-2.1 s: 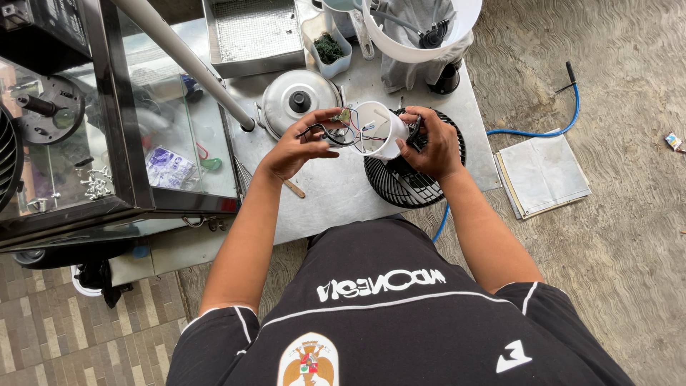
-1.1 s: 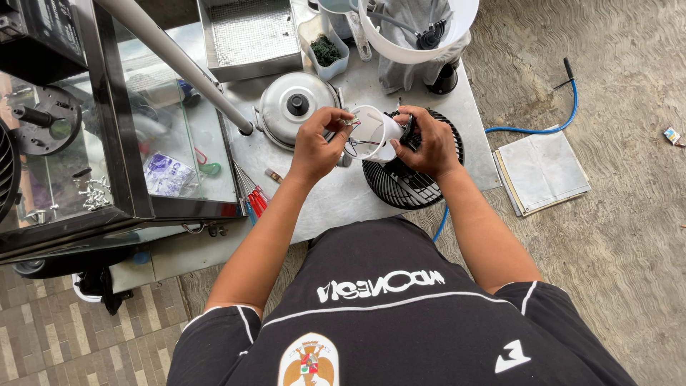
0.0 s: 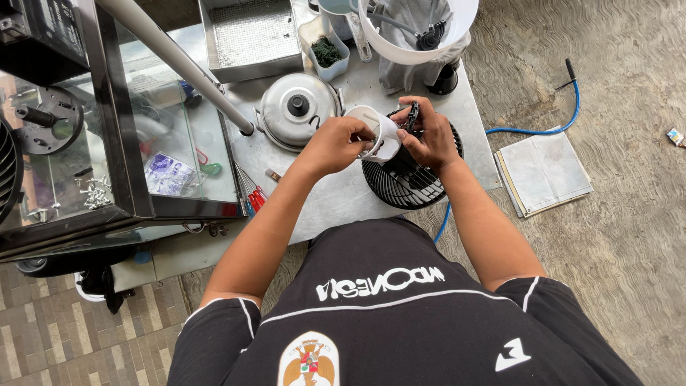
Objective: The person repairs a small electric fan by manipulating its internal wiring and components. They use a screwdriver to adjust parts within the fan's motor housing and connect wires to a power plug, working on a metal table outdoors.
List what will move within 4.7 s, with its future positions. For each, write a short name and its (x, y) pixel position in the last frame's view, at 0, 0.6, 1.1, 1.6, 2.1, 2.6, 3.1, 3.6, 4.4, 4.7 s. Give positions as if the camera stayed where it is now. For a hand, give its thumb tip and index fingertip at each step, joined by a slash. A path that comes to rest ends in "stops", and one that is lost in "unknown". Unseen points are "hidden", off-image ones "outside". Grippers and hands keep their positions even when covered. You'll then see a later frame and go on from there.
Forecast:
black plastic housing cover: (412, 117) (423, 117) (415, 125) (413, 122) (414, 127) (401, 144) (396, 143) stops
small green switch board with wires: (376, 132) (389, 146) (385, 146) (391, 146) (391, 144) (389, 147) (388, 147) (389, 144) (389, 138) (388, 134)
left hand: (370, 146)/(375, 137) (381, 141)/(381, 136) (378, 142)/(379, 141) (379, 152)/(393, 147) (391, 158)/(391, 143) (389, 159)/(387, 143) (390, 160)/(386, 142) (392, 157)/(386, 142) (387, 150)/(387, 131) (387, 144)/(388, 129)
right hand: (397, 130)/(404, 101) (398, 123)/(426, 85) (403, 140)/(412, 109) (403, 139)/(406, 108) (417, 138)/(407, 124) (406, 162)/(400, 128) (401, 161)/(401, 135) (403, 157)/(402, 134) (404, 151)/(402, 135) (401, 151)/(400, 136)

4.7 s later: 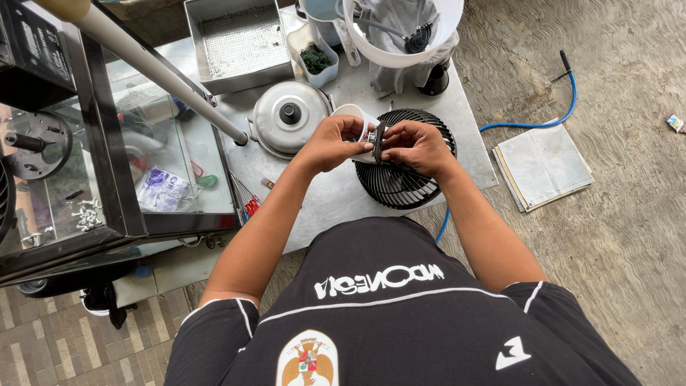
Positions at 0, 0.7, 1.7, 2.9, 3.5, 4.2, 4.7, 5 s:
small fan with white housing and black grille: (389, 151) (390, 153) (392, 153) (392, 152) (395, 146) (395, 146) (405, 134) (395, 135)
black plastic housing cover: (379, 143) (384, 145) (389, 147) (395, 149) (394, 148) (433, 123) (430, 115) (420, 113)
small green switch board with wires: (372, 137) (378, 141) (382, 147) (389, 152) (390, 150) (432, 120) (430, 114) (421, 112)
left hand: (371, 147)/(373, 132) (377, 155)/(375, 136) (384, 161)/(377, 146) (388, 152)/(379, 141) (374, 170)/(352, 182) (421, 132)/(419, 125) (419, 117)/(417, 106) (412, 115)/(409, 105)
right hand: (386, 153)/(384, 138) (391, 147)/(387, 142) (399, 142)/(395, 141) (394, 137)/(406, 147) (396, 138)/(403, 142) (444, 109)/(449, 116) (442, 109)/(427, 113) (432, 108)/(415, 114)

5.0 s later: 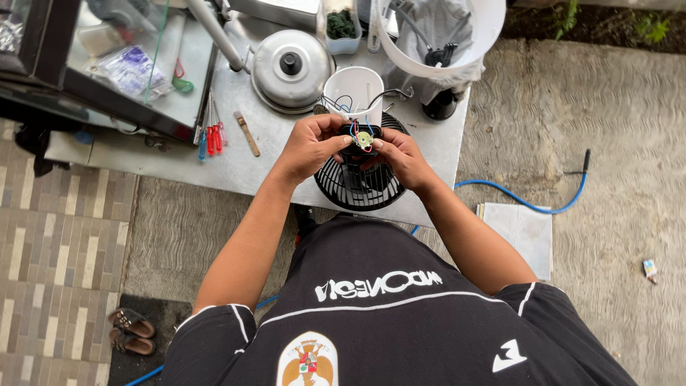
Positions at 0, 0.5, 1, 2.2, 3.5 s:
small fan with white housing and black grille: (359, 142) (347, 133) stops
black plastic housing cover: (361, 139) (347, 131) (347, 128) (347, 130) (353, 133)
small green switch board with wires: (363, 139) (349, 132) (347, 130) (349, 131) (356, 137)
left hand: (349, 139)/(353, 127) (340, 132)/(340, 120) (349, 132)/(340, 118) (352, 133)/(345, 117) (357, 142)/(352, 123)
right hand: (376, 140)/(361, 138) (361, 131)/(350, 131) (370, 123)/(355, 135) (364, 129)/(352, 131) (360, 135)/(356, 133)

